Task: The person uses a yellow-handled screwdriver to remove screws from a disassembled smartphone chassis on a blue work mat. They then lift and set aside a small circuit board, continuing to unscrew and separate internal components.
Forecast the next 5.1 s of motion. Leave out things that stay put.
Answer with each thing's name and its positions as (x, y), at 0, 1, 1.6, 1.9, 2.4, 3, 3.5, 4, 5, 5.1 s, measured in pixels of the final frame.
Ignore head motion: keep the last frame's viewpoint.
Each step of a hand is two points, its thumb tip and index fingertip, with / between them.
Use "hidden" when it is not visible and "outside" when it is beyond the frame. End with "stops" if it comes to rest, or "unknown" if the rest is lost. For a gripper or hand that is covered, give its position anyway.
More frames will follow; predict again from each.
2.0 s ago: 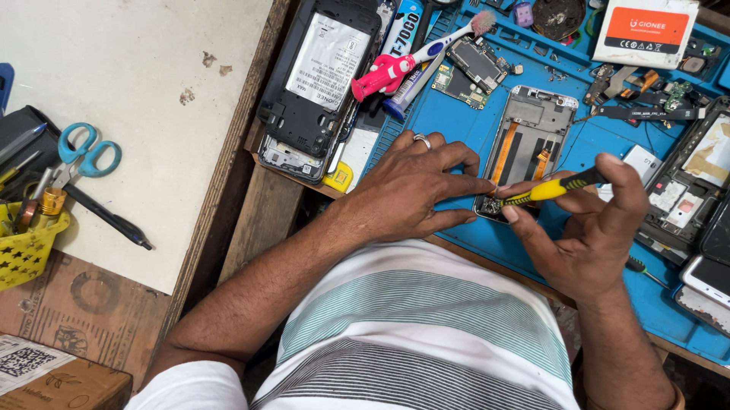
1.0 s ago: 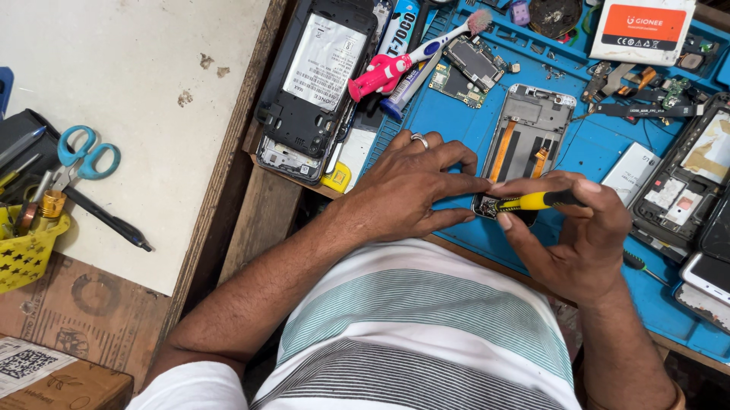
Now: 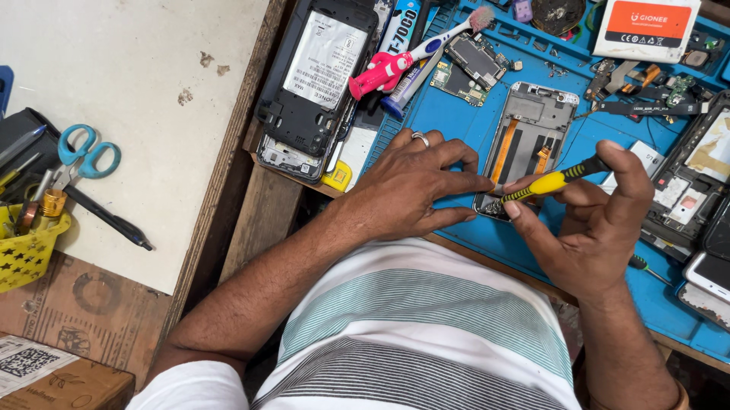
yellow and black screwdriver: (549, 183) (560, 178) (598, 183) (582, 179) (574, 182) (555, 202) (554, 210) (546, 212) (543, 201) (537, 198)
left hand: (470, 221)/(488, 192) (476, 224)/(469, 210) (475, 227)/(484, 198) (477, 222)/(487, 194) (476, 223)/(483, 196) (477, 223)/(484, 195) (478, 224)/(486, 196) (478, 222)/(484, 194) (469, 223)/(478, 196) (469, 215)/(477, 191)
right hand: (515, 206)/(601, 145) (521, 199)/(624, 146) (562, 200)/(657, 145) (549, 192)/(637, 149) (545, 198)/(627, 152) (515, 212)/(598, 179) (523, 224)/(585, 186) (523, 224)/(584, 182) (508, 225)/(570, 185) (502, 213)/(582, 176)

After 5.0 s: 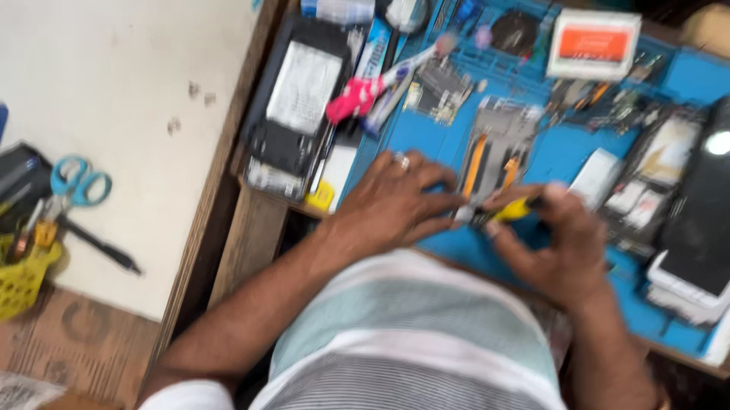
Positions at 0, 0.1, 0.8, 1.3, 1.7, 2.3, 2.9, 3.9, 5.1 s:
yellow and black screwdriver: (513, 210) (509, 207) (492, 199) (500, 199) (512, 204) (524, 201) (520, 210) (564, 185) (551, 186)
left hand: (448, 234)/(456, 208) (448, 227)/(454, 203) (451, 223)/(457, 199) (448, 227)/(457, 200) (452, 231)/(459, 206) (454, 234)/(461, 206) (455, 234)/(460, 207) (457, 241)/(466, 208) (462, 238)/(466, 207)
right hand: (484, 234)/(535, 194) (479, 223)/(545, 185) (477, 218)/(512, 175) (481, 223)/(524, 175) (488, 225)/(542, 175) (492, 222)/(557, 173) (494, 233)/(540, 188) (523, 203)/(622, 153) (516, 210)/(594, 147)

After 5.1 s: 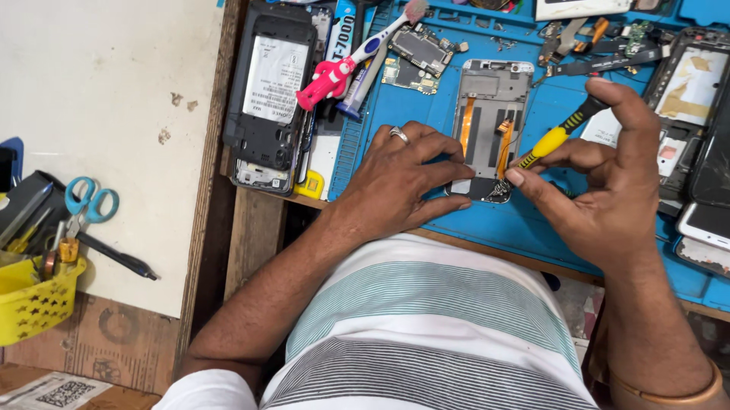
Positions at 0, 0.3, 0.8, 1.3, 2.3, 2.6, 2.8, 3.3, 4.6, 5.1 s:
yellow and black screwdriver: (551, 141) (543, 145) (580, 134) (542, 142) (532, 136) (551, 130) (549, 134) (513, 181) (531, 184) (552, 156)
right hand: (517, 173)/(594, 91) (513, 173)/(587, 91) (536, 162)/(620, 81) (508, 168)/(581, 92) (507, 172)/(554, 77) (518, 161)/(589, 81) (514, 162)/(585, 86) (491, 198)/(527, 155) (519, 199)/(554, 152) (530, 177)/(587, 112)

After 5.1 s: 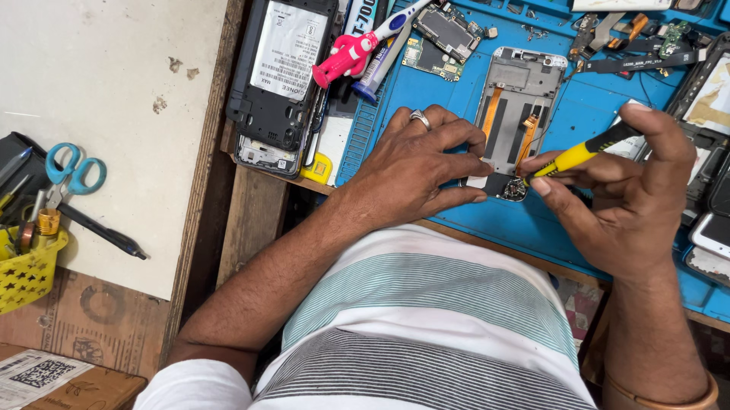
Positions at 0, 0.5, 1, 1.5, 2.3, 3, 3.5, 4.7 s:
yellow and black screwdriver: (574, 157) (568, 162) (548, 179) (558, 171) (555, 171) (553, 176) (554, 169) (566, 151)
right hand: (546, 178)/(621, 115) (538, 182)/(611, 125) (519, 192)/(582, 156) (521, 192)/(598, 134) (513, 195)/(590, 135) (522, 193)/(592, 135) (511, 194)/(593, 132) (530, 180)/(622, 103)

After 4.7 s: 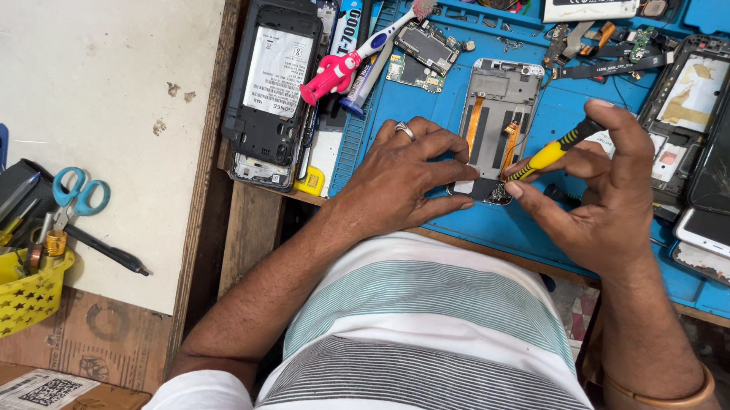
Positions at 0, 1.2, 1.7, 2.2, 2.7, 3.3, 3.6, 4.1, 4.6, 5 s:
yellow and black screwdriver: (547, 155) (567, 156) (565, 150) (572, 148) (579, 148) (574, 150) (569, 155) (558, 172) (570, 166) (599, 176)
left hand: (466, 213)/(466, 182) (463, 212)/(466, 178) (474, 219)/(475, 202) (483, 214)/(476, 197) (486, 224)/(461, 206) (478, 214)/(477, 180) stops
right hand: (517, 184)/(594, 107) (525, 185)/(613, 112) (524, 180)/(627, 105) (525, 174)/(640, 105) (533, 171)/(639, 109) (537, 169)/(619, 99) (533, 178)/(607, 111) (523, 192)/(590, 138) (548, 183)/(614, 123) (559, 192)/(666, 157)

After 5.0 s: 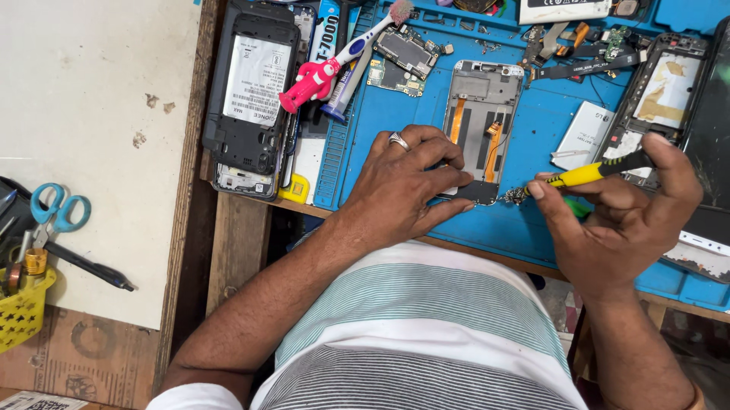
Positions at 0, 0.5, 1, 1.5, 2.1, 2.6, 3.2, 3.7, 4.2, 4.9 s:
yellow and black screwdriver: (582, 174) (580, 172) (541, 211) (545, 201) (537, 197) (556, 183) (561, 175) (549, 186) (543, 188) (551, 179)
right hand: (544, 191)/(644, 154) (546, 187)/(637, 152) (510, 209)/(579, 193) (521, 205)/(583, 179) (518, 205)/(572, 171) (529, 199)/(593, 159) (522, 187)/(602, 141) (518, 195)/(589, 151) (520, 203)/(582, 159) (516, 197)/(593, 143)

